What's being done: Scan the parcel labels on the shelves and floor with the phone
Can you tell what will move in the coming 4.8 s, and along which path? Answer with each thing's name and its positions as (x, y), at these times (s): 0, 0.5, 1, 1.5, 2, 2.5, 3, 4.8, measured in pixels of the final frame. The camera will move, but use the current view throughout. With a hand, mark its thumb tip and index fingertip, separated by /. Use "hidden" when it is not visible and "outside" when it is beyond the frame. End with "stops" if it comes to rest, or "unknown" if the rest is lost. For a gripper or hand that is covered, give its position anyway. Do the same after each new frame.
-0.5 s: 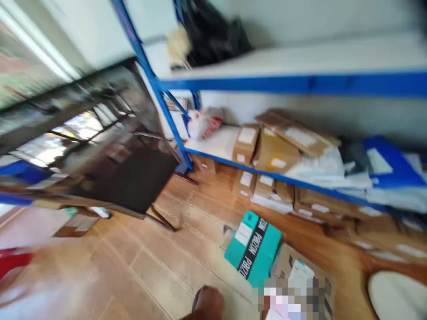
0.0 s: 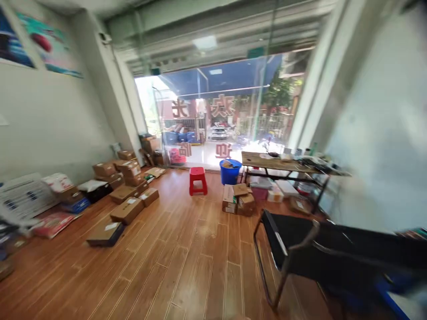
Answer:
smartphone: hidden (150, 232) (125, 208) (138, 185) (142, 176) (133, 172) (127, 170) (145, 188)

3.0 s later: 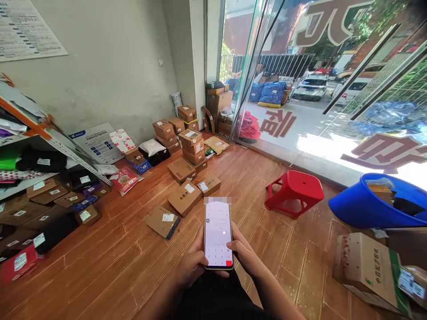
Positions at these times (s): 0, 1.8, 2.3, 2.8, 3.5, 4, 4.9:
smartphone: (218, 234) (210, 185) (208, 188) (208, 186) stops
right hand: (228, 245)/(216, 220) (212, 182)/(210, 185) (209, 185)/(208, 189) (209, 183)/(208, 186) (208, 186)/(208, 185) stops

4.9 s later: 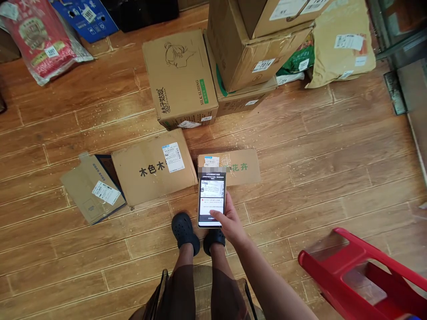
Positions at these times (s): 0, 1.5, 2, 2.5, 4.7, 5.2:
smartphone: (211, 197) (215, 196) (214, 198) (210, 199) (164, 181) (163, 183)
right hand: (210, 211)/(216, 190) (208, 217)/(217, 190) (215, 210)/(217, 191) (210, 216)/(214, 191) (163, 199)/(168, 173) (162, 202)/(166, 178)

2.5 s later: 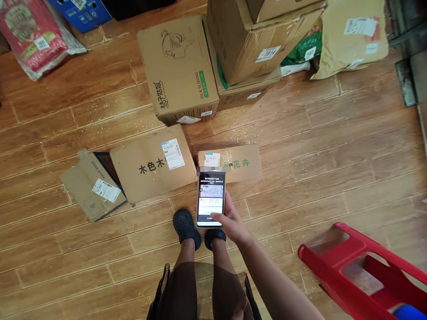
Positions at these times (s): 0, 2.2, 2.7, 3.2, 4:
smartphone: (211, 197) (164, 179) (162, 181) (161, 192) (92, 253)
right hand: (211, 214)/(215, 189) (163, 197)/(168, 171) (162, 201)/(165, 176) (159, 218)/(165, 184) (81, 278)/(104, 233)

